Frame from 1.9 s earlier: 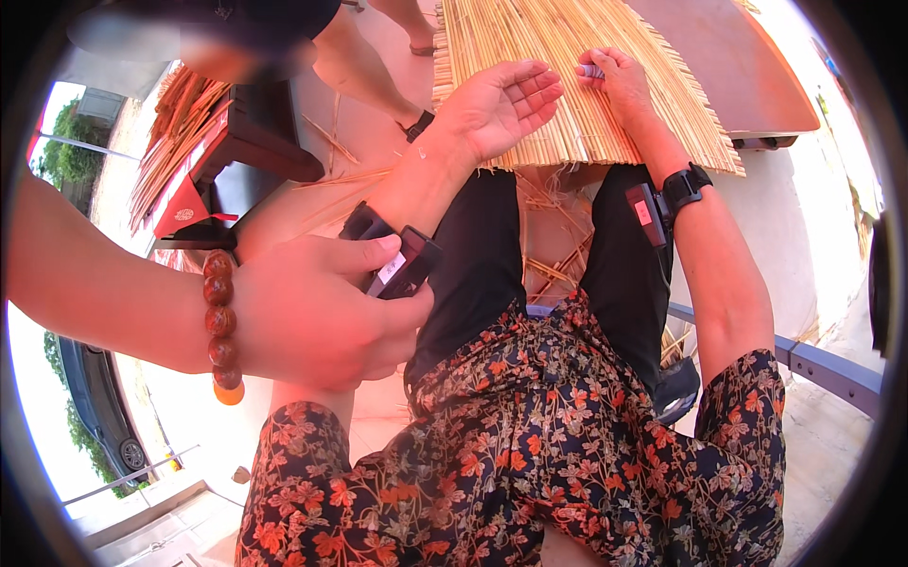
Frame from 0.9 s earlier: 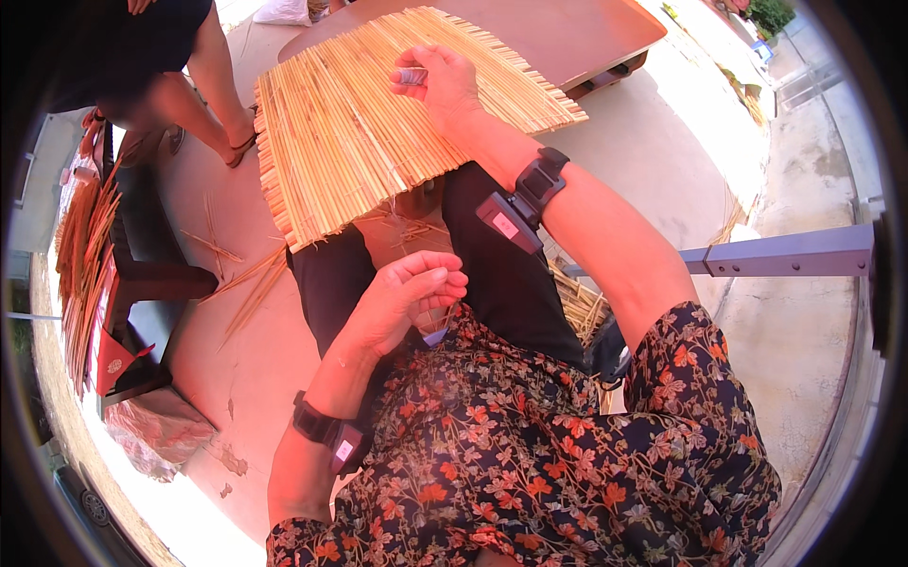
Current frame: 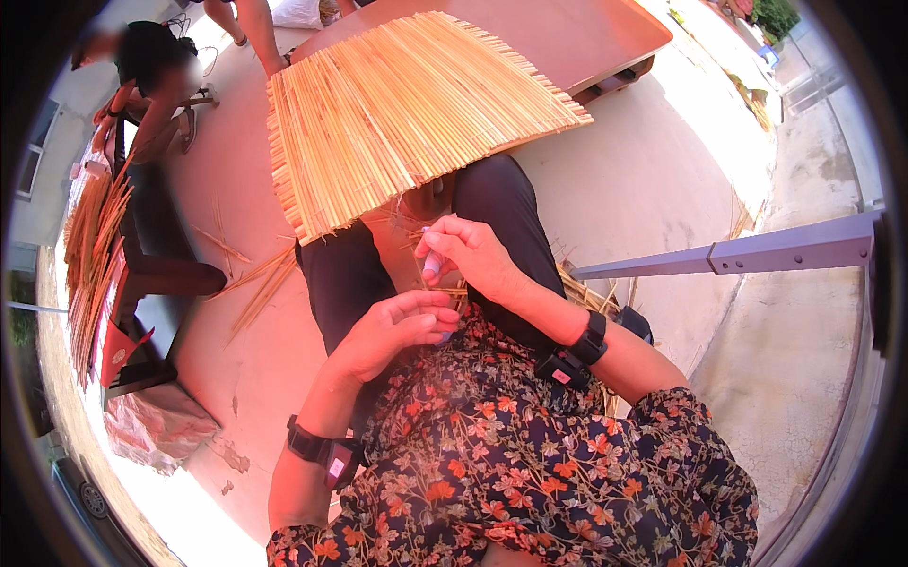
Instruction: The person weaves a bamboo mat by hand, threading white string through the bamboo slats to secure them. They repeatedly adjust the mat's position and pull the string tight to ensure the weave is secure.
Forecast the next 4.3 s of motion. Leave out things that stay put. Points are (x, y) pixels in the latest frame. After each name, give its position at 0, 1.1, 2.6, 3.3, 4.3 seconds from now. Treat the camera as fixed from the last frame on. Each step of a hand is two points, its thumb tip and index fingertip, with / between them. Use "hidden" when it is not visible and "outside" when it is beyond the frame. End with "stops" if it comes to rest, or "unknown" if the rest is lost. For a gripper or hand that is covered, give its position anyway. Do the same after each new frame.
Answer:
woven bamboo slat mat: (403, 105) (398, 106) (410, 140) (431, 105) (236, 111)
small pale lavender cloth: (431, 261) (414, 206) hidden hidden (321, 259)
white string: hidden (401, 207) hidden (383, 259) (274, 272)
left hand: (434, 314)/(446, 298) (352, 236)/(335, 181) (380, 241)/(391, 190) (341, 224)/(375, 157) (212, 241)/(180, 210)
right hand: (421, 236)/(411, 247) (426, 168)/(409, 177) (445, 206)/(432, 223) (475, 217)/(465, 202) (305, 242)/(283, 229)

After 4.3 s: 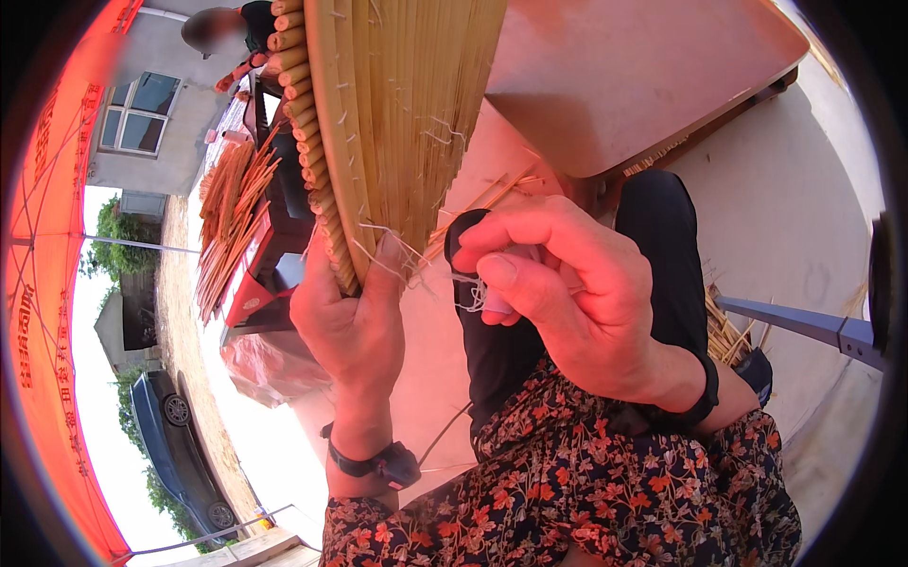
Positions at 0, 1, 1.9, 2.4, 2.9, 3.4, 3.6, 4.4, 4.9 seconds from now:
woven bamboo slat mat: (400, 99) (610, 156) (585, 149) (570, 159) (595, 155) (606, 150) stops
small pale lavender cloth: (508, 283) (610, 338) (623, 318) (604, 313) (625, 309) (625, 308) (631, 305) (642, 311) (636, 310)
white string: (461, 288) (596, 317) (622, 304) (608, 295) (634, 289) (638, 282) (635, 278) (647, 288) (646, 287)
left hand: (388, 236)/(351, 201) (564, 287)/(573, 233) (565, 272)/(576, 219) (523, 273)/(560, 219) (556, 275)/(589, 215) (557, 270)/(602, 214) (562, 272)/(602, 209) (558, 277)/(602, 222) (556, 277)/(602, 222)
right hand: (496, 267)/(472, 246) (607, 297)/(606, 302) (625, 287)/(610, 297) (605, 284)/(597, 300) (623, 278)/(615, 288) (629, 270)/(625, 277) (636, 268)/(630, 274) (640, 279)/(632, 297) (637, 276)/(629, 298)

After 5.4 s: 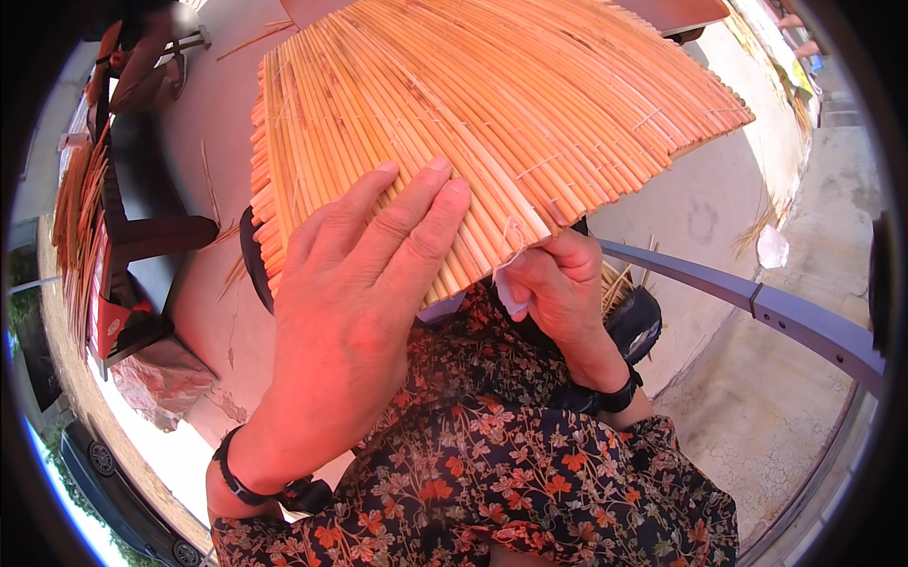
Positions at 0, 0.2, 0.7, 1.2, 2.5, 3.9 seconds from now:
woven bamboo slat mat: (461, 96) (463, 98) (463, 96) (460, 97) (455, 42) outside
small pale lavender cloth: (511, 291) (508, 289) (521, 288) (515, 288) (480, 272) (486, 69)
white string: (514, 244) (521, 258) (523, 260) (520, 260) (445, 186) (290, 149)
left hand: (389, 270)/(450, 184) (393, 267)/(449, 182) (398, 266)/(453, 180) (400, 267)/(457, 181) (308, 236)/(389, 113) (94, 121)/(136, 2)
right hand: (507, 252)/(489, 266) (512, 246)/(512, 271) (515, 238)/(549, 273) (513, 240)/(538, 270) (474, 249)/(465, 254) outside

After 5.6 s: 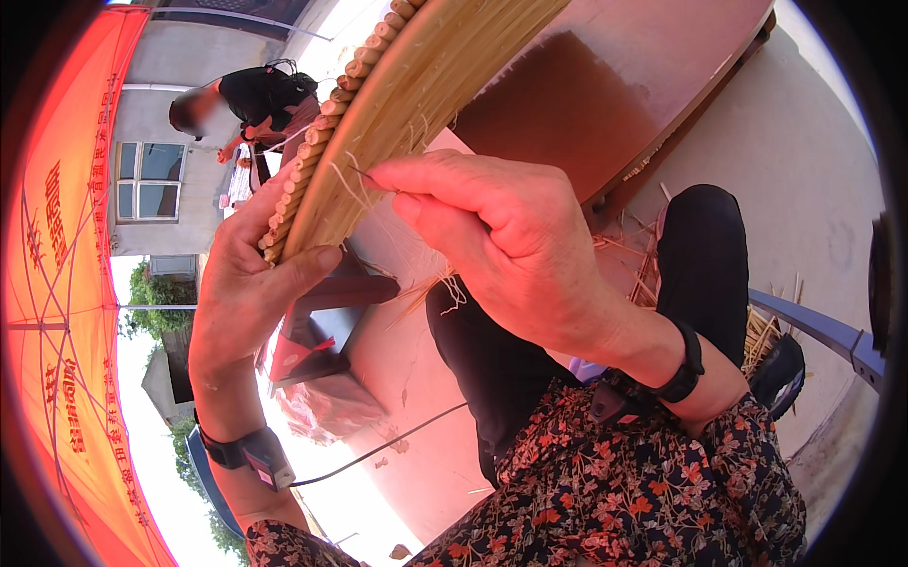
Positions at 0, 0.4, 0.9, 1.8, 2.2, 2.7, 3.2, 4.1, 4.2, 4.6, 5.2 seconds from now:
woven bamboo slat mat: (411, 85) (417, 83) (400, 92) (345, 183) (335, 195) (355, 182) (368, 175) (381, 168) stops
small pale lavender cloth: hidden hidden hidden (426, 393) (418, 358) (410, 322) (408, 328) (416, 327) (395, 313) (385, 319) (416, 330)
white string: (448, 289) (401, 298) (386, 293) (341, 470) (327, 416) (321, 391) (339, 395) (361, 404) (373, 410) (374, 415) (320, 384)
metal sewing needle: (362, 172) (362, 167) (351, 174) (308, 406) (273, 364) (291, 359) (300, 362) (307, 365) stops
left hand: (337, 260)/(325, 161) (337, 264)/(328, 165) (329, 260)/(317, 166) (319, 397)/(281, 312) (320, 397)/(280, 311) (328, 395)/(298, 316) (334, 399)/(297, 314) stops
right hand: (409, 203)/(379, 174) (409, 198)/(379, 167) (402, 208)/(364, 171) (377, 425)/(314, 403) (321, 382)/(282, 361) (341, 372)/(305, 356) (352, 377)/(313, 358) (359, 380)/(317, 358) stops

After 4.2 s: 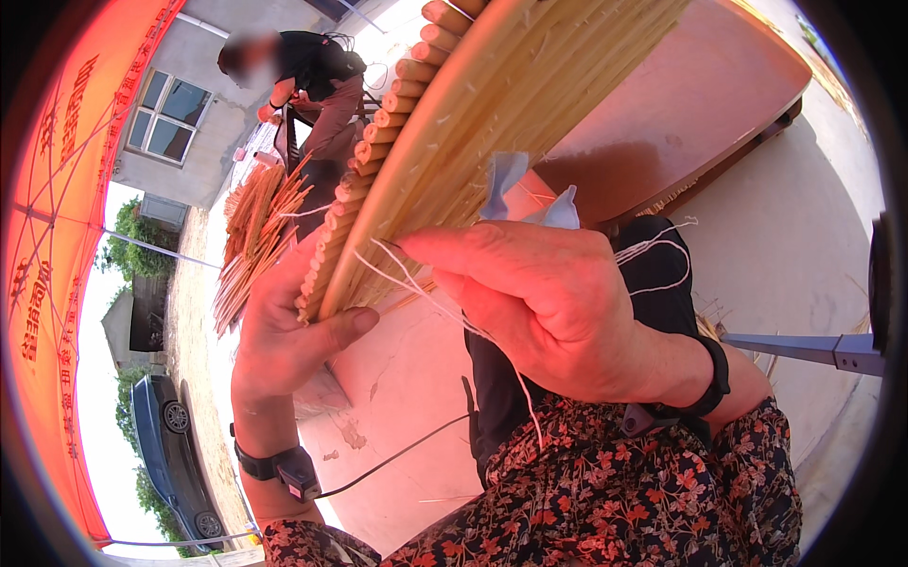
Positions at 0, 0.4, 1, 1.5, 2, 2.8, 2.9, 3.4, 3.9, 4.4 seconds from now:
woven bamboo slat mat: (504, 102) (505, 101) (504, 102) (506, 106) (511, 142) (596, 271) (593, 273) (582, 274) (577, 271) (583, 280)
small pale lavender cloth: (525, 201) (512, 206) (539, 224) (534, 230) (585, 335) (618, 426) (619, 428) (616, 430) (614, 427) (629, 432)
white string: (457, 315) (458, 319) (398, 273) (407, 284) (452, 313) (575, 434) (580, 438) (583, 439) (590, 430) (597, 442)
metal sewing needle: (392, 242) (397, 235) (391, 246) (392, 250) (425, 267) hidden hidden hidden hidden hidden
left hand: (372, 326)/(356, 219) (371, 326)/(355, 221) (372, 329)/(354, 221) (373, 332)/(359, 222) (389, 343)/(398, 245) (515, 399)/(544, 362) (512, 400)/(542, 363) (514, 403)/(543, 366) (509, 397)/(543, 364) (517, 399)/(549, 371)
right hand: (448, 277)/(409, 237) (456, 273)/(411, 233) (447, 279)/(410, 241) (448, 288)/(413, 247) (478, 301)/(443, 272) (612, 390)/(613, 395) (611, 392)/(612, 394) (610, 398)/(604, 403) (629, 409)/(619, 415) (651, 416)/(640, 415)

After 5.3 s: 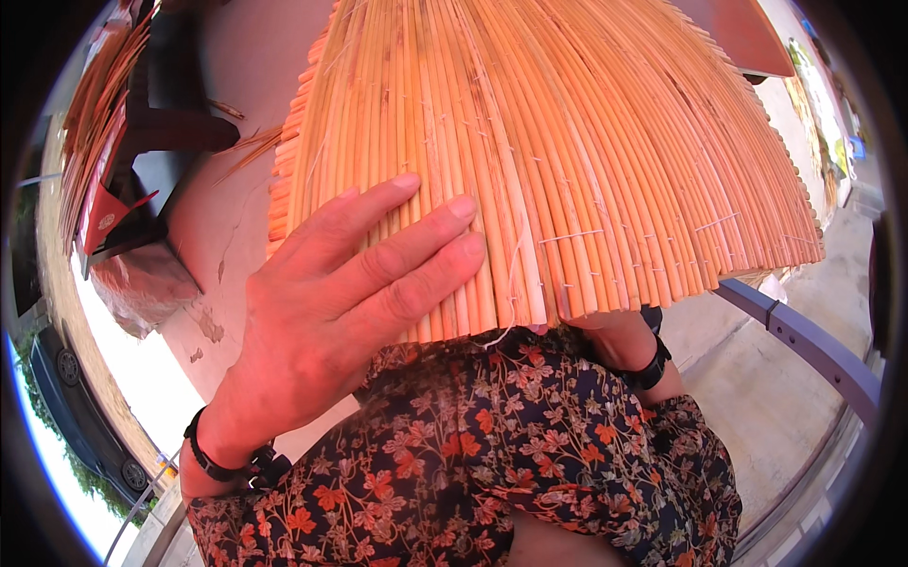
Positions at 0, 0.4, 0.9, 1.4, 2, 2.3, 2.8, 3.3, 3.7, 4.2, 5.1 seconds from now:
woven bamboo slat mat: (511, 120) (515, 119) (511, 121) (502, 117) (524, 88) (523, 84) (527, 62) (535, 57) (540, 54) (544, 62) (527, 68)
small pale lavender cloth: (538, 329) (536, 329) (533, 329) (531, 329) (533, 285) (532, 270) (550, 233) (606, 158) (599, 164) (601, 166) (577, 186)
white string: (499, 337) (508, 334) (511, 341) (505, 337) (519, 282) (523, 271) (525, 229) (502, 233) (508, 214) (511, 205) (511, 174)
metal sewing needle: hidden hidden hidden hidden hidden hidden hidden hidden (515, 187) (509, 178) (502, 135)
left hand: (404, 297)/(451, 243) (410, 293)/(457, 247) (412, 295)/(462, 244) (405, 284)/(452, 241) (415, 248)/(476, 209) (438, 245)/(498, 197) (451, 213)/(509, 167) (473, 189)/(493, 151) (496, 192)/(499, 177) (501, 179)/(492, 173) (496, 123)/(491, 122)
right hand: (571, 319)/(548, 307) (565, 312)/(540, 294) (571, 309)/(539, 281) (563, 313)/(528, 275) (561, 309)/(525, 261) (547, 250)/(524, 250) (548, 232)/(541, 224) (528, 219)/(525, 202) (524, 213)/(526, 204) (528, 221)/(526, 203) (526, 237)/(509, 215)

